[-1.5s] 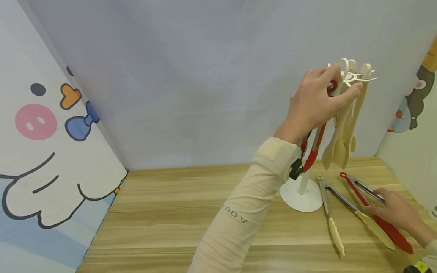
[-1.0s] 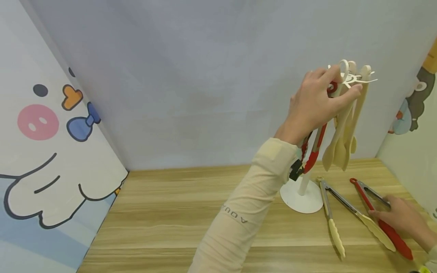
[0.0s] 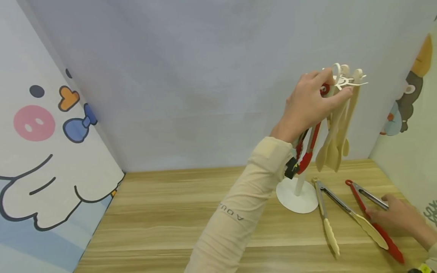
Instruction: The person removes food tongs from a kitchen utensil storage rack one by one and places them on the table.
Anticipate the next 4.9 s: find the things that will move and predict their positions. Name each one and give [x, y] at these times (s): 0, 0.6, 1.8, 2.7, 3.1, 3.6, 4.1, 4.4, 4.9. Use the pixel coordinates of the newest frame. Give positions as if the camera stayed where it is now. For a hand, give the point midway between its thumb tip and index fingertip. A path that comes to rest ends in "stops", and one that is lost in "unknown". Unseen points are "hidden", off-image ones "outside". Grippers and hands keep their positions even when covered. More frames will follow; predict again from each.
beige plastic tongs: [348, 120] [348, 120] [348, 120] [348, 120] [348, 120] [350, 124] [352, 123] [357, 124] [360, 125]
right hand: [363, 199] [369, 184] [360, 161] [337, 140] [329, 138] [329, 135] [332, 134] [337, 135] [342, 136]

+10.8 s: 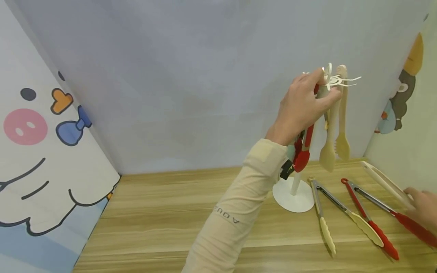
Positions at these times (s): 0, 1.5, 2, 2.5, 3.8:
beige plastic tongs: [399, 194] hidden [401, 205] stops

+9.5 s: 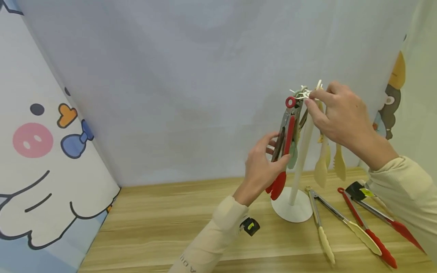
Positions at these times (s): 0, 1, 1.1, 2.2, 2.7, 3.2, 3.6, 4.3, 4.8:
small red and steel tongs: [284, 146] [262, 171] [261, 174] [260, 190] [260, 197] [261, 204] [262, 208] [262, 213] [262, 213]
left hand: [278, 143] [259, 159] [257, 162] [254, 176] [253, 181] [255, 188] [256, 191] [255, 196] [255, 197]

